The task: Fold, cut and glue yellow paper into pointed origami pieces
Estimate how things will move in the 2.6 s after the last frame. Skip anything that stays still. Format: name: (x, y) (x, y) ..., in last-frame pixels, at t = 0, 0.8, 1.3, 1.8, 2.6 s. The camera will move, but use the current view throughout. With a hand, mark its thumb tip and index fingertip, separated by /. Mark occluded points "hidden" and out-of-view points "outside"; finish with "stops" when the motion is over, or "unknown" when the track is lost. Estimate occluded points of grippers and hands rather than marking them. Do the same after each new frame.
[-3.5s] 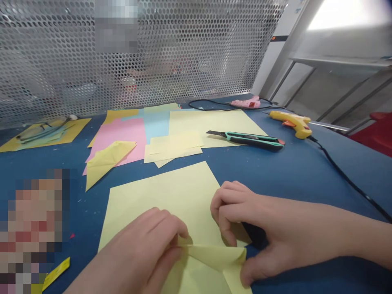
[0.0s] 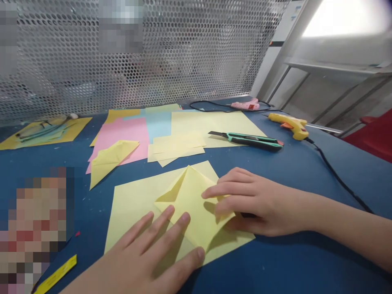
right hand: (228, 221)/(219, 218) (224, 200)/(212, 191) (240, 271)/(204, 203) (233, 266)/(214, 257) (235, 268)/(216, 260)

